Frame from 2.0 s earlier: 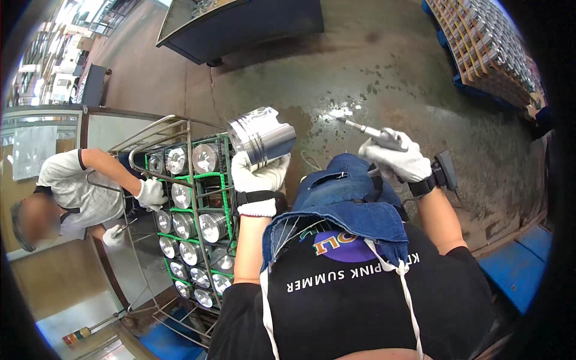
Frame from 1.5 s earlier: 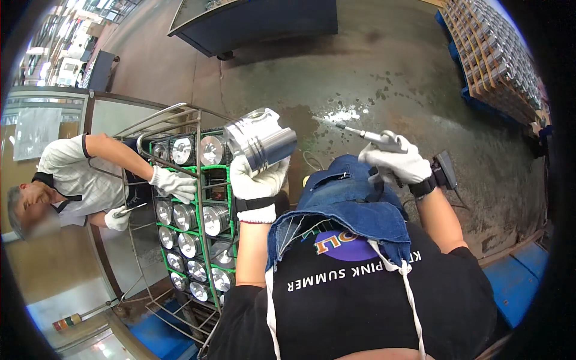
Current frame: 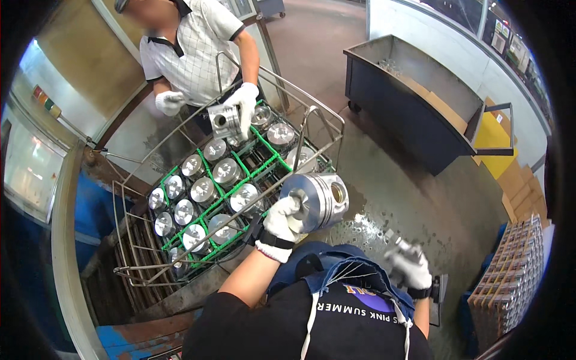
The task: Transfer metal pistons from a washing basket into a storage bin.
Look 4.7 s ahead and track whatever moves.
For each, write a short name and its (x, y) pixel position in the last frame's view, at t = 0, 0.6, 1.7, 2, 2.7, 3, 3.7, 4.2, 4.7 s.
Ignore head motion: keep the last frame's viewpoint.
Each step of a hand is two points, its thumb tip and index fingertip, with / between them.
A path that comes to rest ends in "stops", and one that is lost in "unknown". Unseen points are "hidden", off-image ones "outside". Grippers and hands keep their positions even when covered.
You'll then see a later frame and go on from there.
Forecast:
silver metal piston: (315, 201) (229, 170) (269, 149) stops
silver metal piston: (246, 198) (246, 198) (246, 198) (246, 198) (246, 198) (246, 198) (254, 210) (251, 209) (241, 206)
metal air blow gun: (402, 246) (366, 223) (328, 216) (320, 203) (316, 202) (322, 212) (328, 233) (327, 236) (338, 241)
left hand: (290, 204)/(295, 197) (188, 170)/(206, 153) (267, 154)/(269, 142) (253, 173)/(250, 172) (256, 202)/(250, 187) (260, 203)/(257, 188) (254, 212)/(257, 207) (253, 212)/(253, 204) (243, 195)/(245, 188)
right hand: (392, 261)/(391, 257) (349, 247)/(348, 239) (318, 224)/(330, 220) (320, 222)/(331, 219) (301, 208)/(314, 206) (306, 217)/(317, 214) (341, 236)/(345, 236) (334, 242)/(336, 242) (333, 245)/(337, 246)

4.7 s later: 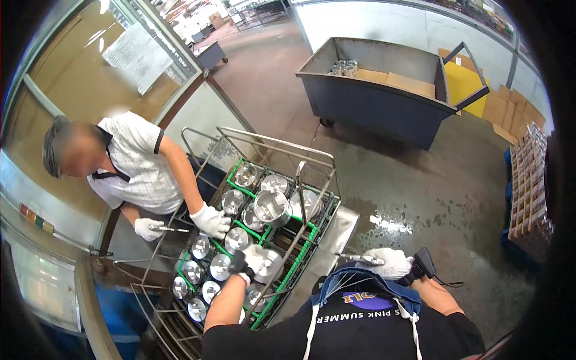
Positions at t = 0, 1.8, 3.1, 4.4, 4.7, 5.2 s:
silver metal piston: (266, 265) (361, 228) (327, 238) (259, 237) stops
metal air blow gun: (369, 260) (453, 245) (437, 244) (315, 231) (314, 226) (315, 222)
left hand: (264, 253)/(262, 246) (364, 241)/(364, 222) (294, 247)/(304, 227) (251, 242)/(249, 238) (251, 272)/(247, 272) (261, 278)/(254, 275)
right hand: (366, 267)/(370, 265) (439, 264)/(433, 260) (422, 267)/(420, 265) (315, 244)/(319, 244) (316, 239)/(316, 236) (317, 234)/(324, 232)

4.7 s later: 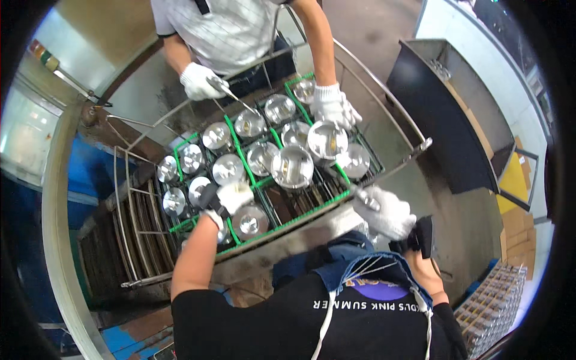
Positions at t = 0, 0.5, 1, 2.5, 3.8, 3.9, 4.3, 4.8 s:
silver metal piston: (327, 141) (327, 141) (327, 141) (331, 141) (482, 245) (478, 251) (443, 283) (459, 283)
silver metal piston: (292, 167) (292, 167) (292, 167) (302, 170) (444, 285) (441, 287) (405, 288) (428, 285)
silver metal piston: (228, 169) (228, 169) (228, 169) (228, 169) (266, 157) (266, 155) (247, 145) (391, 123)
metal air blow gun: (365, 198) (373, 197) (316, 212) (284, 230) (284, 230) (284, 230) (284, 230) hidden
left hand: (255, 196)/(248, 193) (261, 208)/(253, 199) (231, 179)/(226, 176) (236, 186)/(229, 180) (267, 175)/(269, 164) (269, 173)/(271, 160) (260, 131)/(265, 128) (473, 156)/(454, 100)
right hand: (358, 212)/(356, 207) (365, 209)/(369, 210) (310, 218)/(315, 216) (311, 157)/(312, 149) (456, 276)/(474, 253) (452, 279)/(470, 259) (419, 289)/(424, 281) (439, 288)/(445, 278)

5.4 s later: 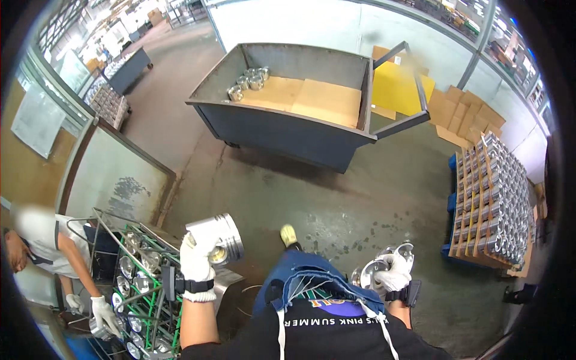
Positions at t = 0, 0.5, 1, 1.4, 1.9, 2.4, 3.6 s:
silver metal piston: (399, 256) (365, 146) (319, 72) (294, 74) (260, 81) (248, 93) (245, 88)
silver metal piston: (370, 277) (317, 137) (281, 57) (266, 61) (242, 71) (237, 85) (233, 83)
silver metal piston: (217, 239) (209, 162) (214, 95) (236, 100) (237, 128) (235, 130) (224, 97)
left hand: (215, 235)/(211, 226) (212, 161)/(209, 156) (217, 97)/(216, 96) (236, 109)/(236, 111) (244, 132)/(242, 134) (235, 140)/(237, 142) (245, 117)/(243, 121)
right hand: (380, 276)/(382, 263) (362, 170)/(365, 160) (319, 94)/(320, 89) (296, 94)/(297, 91) (259, 101)/(259, 100) (246, 109)/(249, 110) (280, 111)/(283, 111)

